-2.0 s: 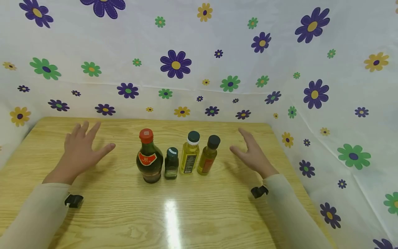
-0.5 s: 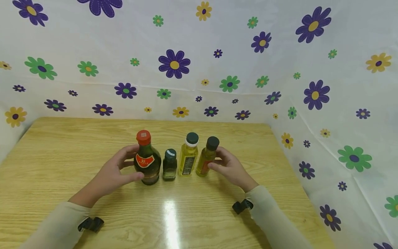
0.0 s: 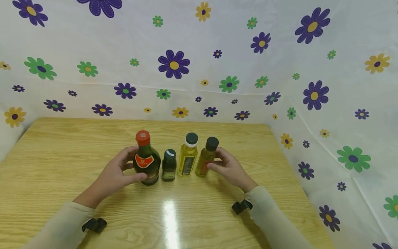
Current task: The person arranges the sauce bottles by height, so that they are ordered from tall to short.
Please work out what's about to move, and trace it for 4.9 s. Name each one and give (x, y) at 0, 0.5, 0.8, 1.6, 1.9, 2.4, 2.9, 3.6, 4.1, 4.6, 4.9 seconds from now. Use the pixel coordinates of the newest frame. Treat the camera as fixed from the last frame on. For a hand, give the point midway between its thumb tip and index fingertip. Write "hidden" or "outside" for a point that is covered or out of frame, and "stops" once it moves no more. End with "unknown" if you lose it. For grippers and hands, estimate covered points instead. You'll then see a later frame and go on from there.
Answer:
large dark green bottle with red cap: (147, 161) (145, 161) (142, 157) (136, 137) (139, 131) (142, 124) stops
left hand: (147, 160) (146, 160) (143, 157) (138, 138) (140, 132) (143, 124) (142, 123) (141, 124) (139, 123) (129, 126) (131, 135)

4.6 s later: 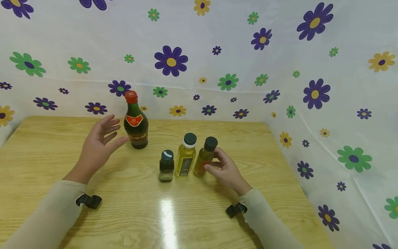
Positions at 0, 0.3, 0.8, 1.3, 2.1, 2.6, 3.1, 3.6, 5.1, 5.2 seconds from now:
yellow oil bottle with green and white cap: (187, 156) (187, 156) (187, 156) (187, 156) (187, 156) (187, 156) (186, 156) (186, 155) (175, 124) (175, 124)
left hand: (124, 126) (126, 135) (143, 149) (157, 155) (165, 160) stops
right hand: (206, 156) (206, 156) (206, 156) (206, 156) (207, 130) (193, 135) (189, 140) (190, 140) (179, 105) (179, 106)

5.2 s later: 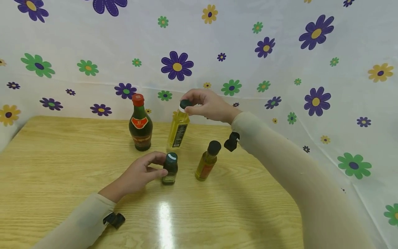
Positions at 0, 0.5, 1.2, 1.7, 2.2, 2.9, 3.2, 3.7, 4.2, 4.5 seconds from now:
right hand: (185, 109) (181, 115) (178, 114) (178, 114) (188, 112) (219, 141) (211, 158) (209, 161) stops

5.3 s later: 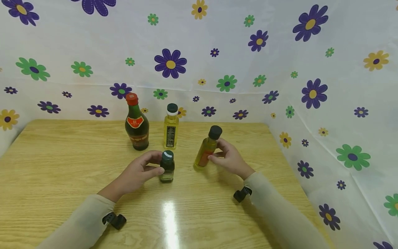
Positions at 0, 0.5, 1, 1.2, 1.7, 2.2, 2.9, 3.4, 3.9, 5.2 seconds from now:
slim bottle with black cap and red label: (207, 148) (204, 135) (198, 130) stops
left hand: (167, 162) (166, 162) (166, 162) (166, 162) (166, 162) (166, 162) (166, 162) (167, 162) (166, 163) (175, 165)
right hand: (208, 148) (205, 135) (200, 132) (198, 132) (197, 132) (199, 132) (212, 144) (221, 153) (223, 157) (227, 157)

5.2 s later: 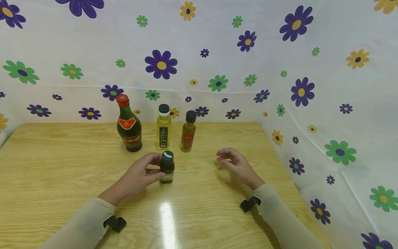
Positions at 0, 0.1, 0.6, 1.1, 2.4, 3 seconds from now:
short dark green spice jar: (167, 167) (169, 167) (180, 166) (194, 158) (222, 138) (220, 135)
left hand: (167, 165) (169, 165) (180, 163) (194, 155) (221, 135) (219, 132)
right hand: (220, 156) (221, 156) (224, 155) (224, 155) (232, 154) (229, 158)

